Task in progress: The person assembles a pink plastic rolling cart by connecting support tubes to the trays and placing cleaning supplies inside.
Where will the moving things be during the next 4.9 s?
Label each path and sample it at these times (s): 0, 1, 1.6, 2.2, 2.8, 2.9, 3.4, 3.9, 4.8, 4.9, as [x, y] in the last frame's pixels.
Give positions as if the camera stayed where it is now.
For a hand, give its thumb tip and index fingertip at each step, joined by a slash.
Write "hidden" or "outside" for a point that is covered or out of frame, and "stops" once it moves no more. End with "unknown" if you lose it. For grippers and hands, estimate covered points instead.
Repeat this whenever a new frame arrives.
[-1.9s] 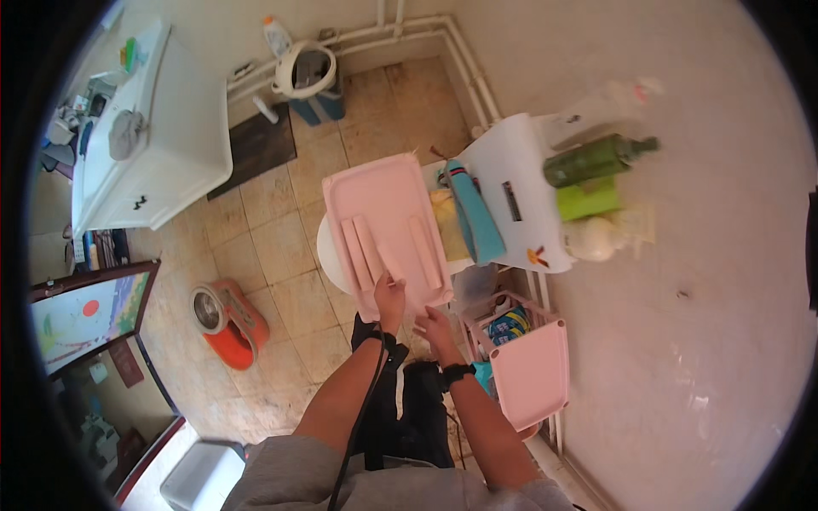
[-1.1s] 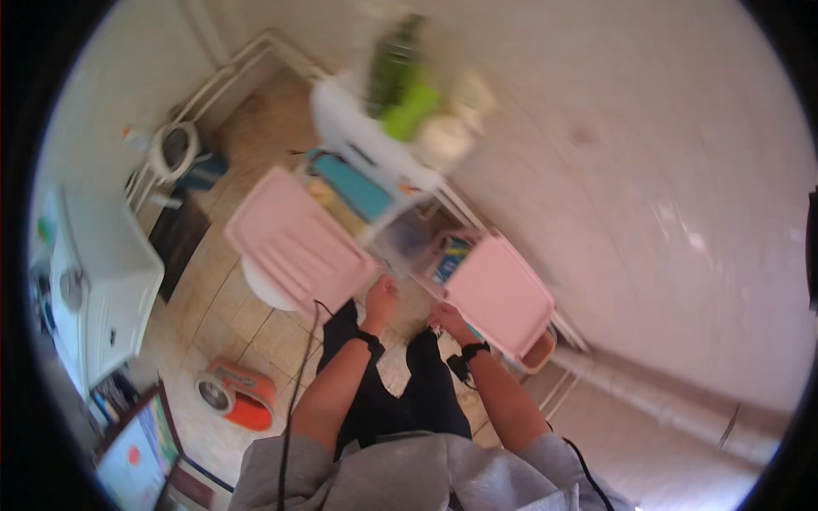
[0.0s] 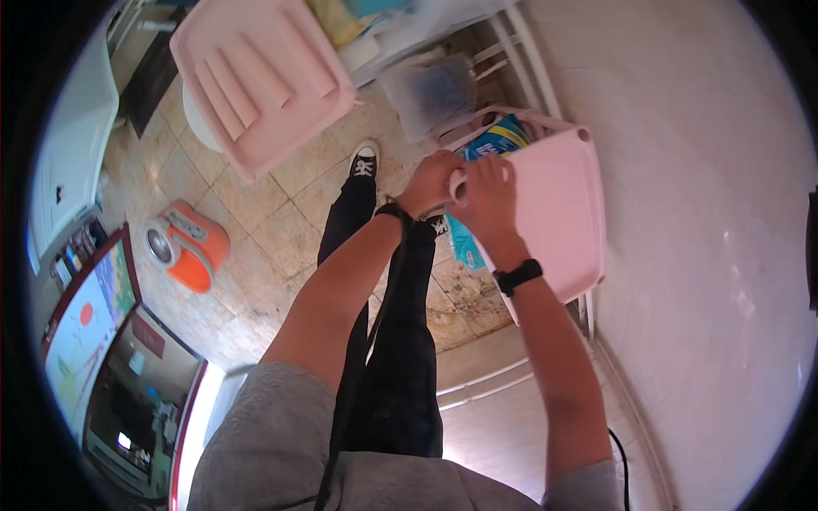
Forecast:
pink plastic tray: [547, 215] [537, 209] [530, 209] [529, 225] [540, 225] [534, 229] [530, 210] [539, 233] [539, 219] [546, 203]
left hand: [462, 181]/[465, 161] [462, 189]/[460, 170] [445, 185]/[455, 168] [546, 137]/[566, 122] [565, 142]/[566, 136] [564, 144]/[565, 138] [523, 112]/[538, 103] [482, 329]/[495, 334] [499, 311]/[510, 303] [506, 305]/[517, 298]
right hand: [457, 198]/[465, 166] [470, 201]/[463, 169] [461, 185]/[472, 143] [563, 123]/[585, 130] [594, 143]/[593, 144] [597, 157]/[596, 153] [592, 172]/[613, 166] [508, 336]/[511, 329] [507, 276]/[504, 266] [509, 265]/[502, 255]

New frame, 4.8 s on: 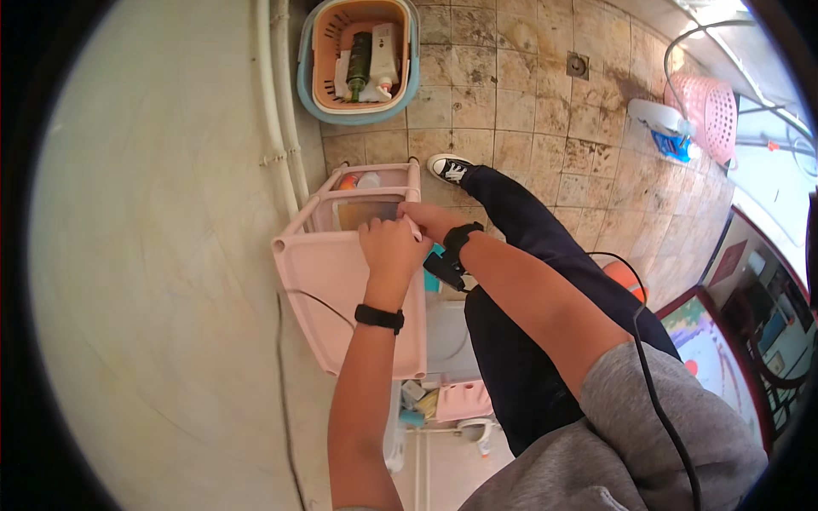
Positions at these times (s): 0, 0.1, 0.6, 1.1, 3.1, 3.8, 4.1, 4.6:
pink plastic tray: [351, 300] [344, 309] [341, 313] [350, 312] [376, 310] [360, 310] [375, 302] [377, 290]
left hand: [423, 234]/[403, 235] [411, 244]/[393, 245] [409, 243]/[388, 245] [280, 233]/[270, 238] [275, 272]/[275, 277] [290, 325]/[291, 322] [376, 365]/[379, 364] [373, 364]/[378, 360]
right hand: [393, 206]/[393, 211] [386, 217]/[390, 221] [388, 214]/[399, 223] [383, 216]/[390, 241] [286, 235]/[294, 242] [397, 279]/[380, 263] [395, 271]/[375, 260] [389, 257]/[392, 246]

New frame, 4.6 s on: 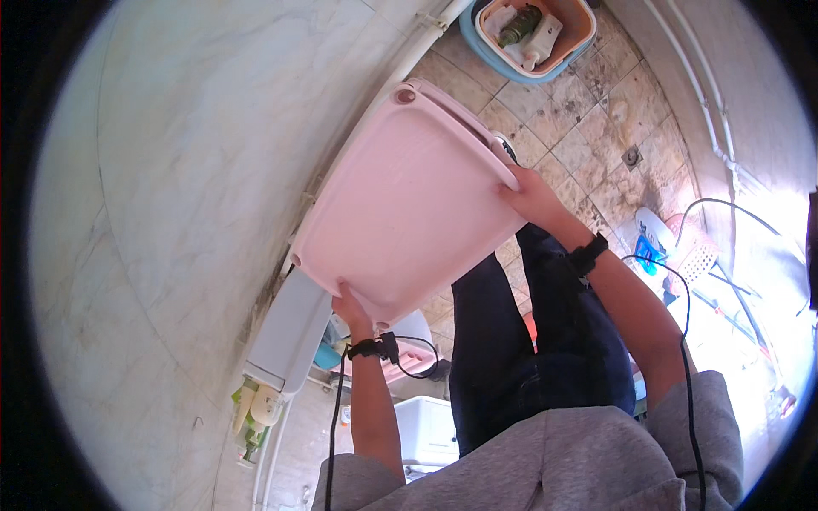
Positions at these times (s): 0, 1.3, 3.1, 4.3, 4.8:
pink plastic tray: [406, 204] [393, 265] [384, 378] [382, 367] [382, 367]
left hand: [340, 276]/[341, 274] [311, 319]/[287, 313] [382, 388]/[376, 388] [396, 465]/[394, 467] outside
right hand: [496, 185]/[497, 178] [535, 226]/[532, 217] [426, 368]/[424, 357] unknown

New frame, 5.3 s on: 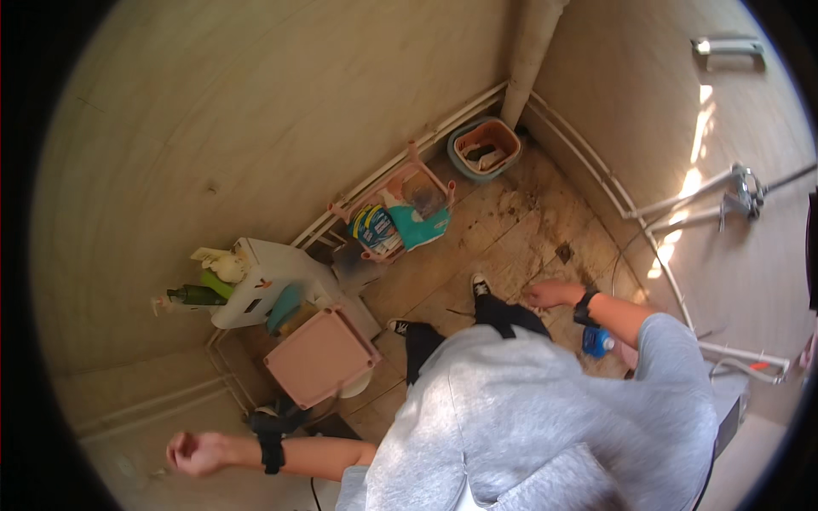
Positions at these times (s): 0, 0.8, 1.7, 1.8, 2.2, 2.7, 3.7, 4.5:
pink support tube: [368, 254] [368, 254] [366, 240] [366, 241] [367, 239] [370, 226] [353, 251] [343, 362]
left hand: [174, 450]/[167, 442] [382, 263]/[370, 266] [380, 246]/[367, 255] [381, 247]/[367, 256] [382, 246]/[366, 254] [382, 247]/[369, 249] [359, 273]/[350, 266] [336, 374]/[328, 364]
right hand: [526, 296]/[533, 297] [375, 256]/[369, 242] [358, 260]/[364, 257] [359, 260]/[364, 257] [357, 257]/[363, 256] [362, 240]/[364, 243] [384, 229]/[364, 224] [371, 345]/[359, 347]

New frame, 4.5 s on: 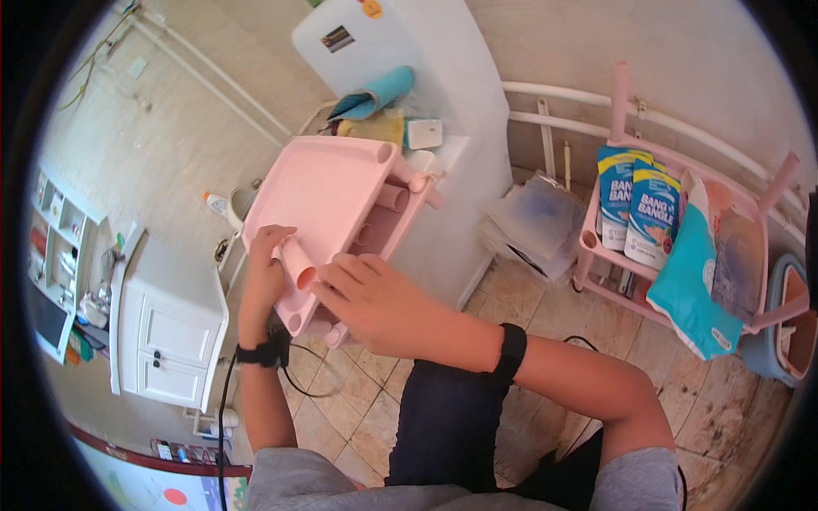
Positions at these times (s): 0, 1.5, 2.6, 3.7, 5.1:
pink support tube: [294, 259] [401, 290] [391, 225] [379, 217] [379, 217]
left hand: [279, 257]/[293, 231] [443, 359]/[424, 318] [405, 251]/[399, 224] [674, 168]/[672, 138] [709, 319]/[726, 301]
right hand: [351, 315]/[322, 283] [435, 295]/[402, 236] [418, 236]/[413, 219] [643, 154]/[644, 132] [802, 282]/[797, 293]

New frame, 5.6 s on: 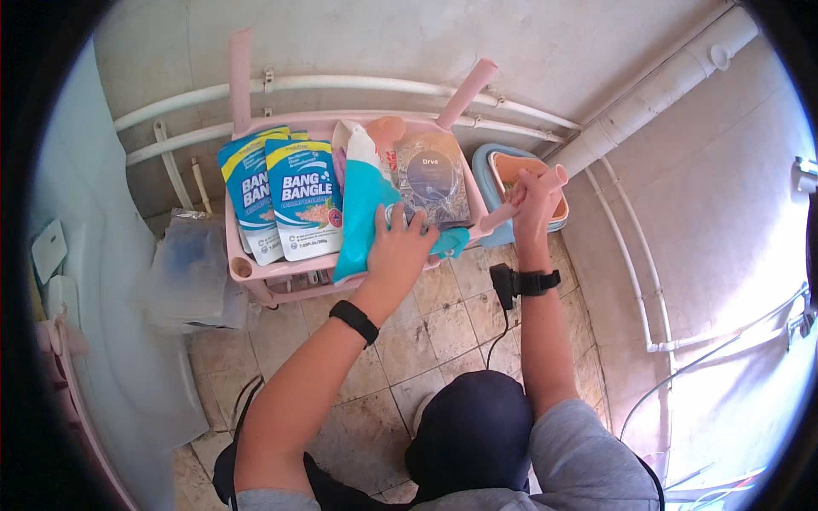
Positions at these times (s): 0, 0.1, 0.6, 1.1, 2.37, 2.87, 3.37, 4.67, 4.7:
pink support tube: [521, 201] [517, 204] [520, 212] [528, 214] [651, 110] hidden [88, 414] hidden hidden
left hand: [426, 252]/[427, 229] [424, 251]/[423, 231] [429, 257]/[419, 237] [428, 254]/[421, 235] [517, 223]/[507, 31] unknown
right hand: [523, 169]/[531, 178] [521, 168]/[528, 178] [526, 175]/[534, 186] [533, 180]/[539, 185] [770, 129]/[723, 107] unknown

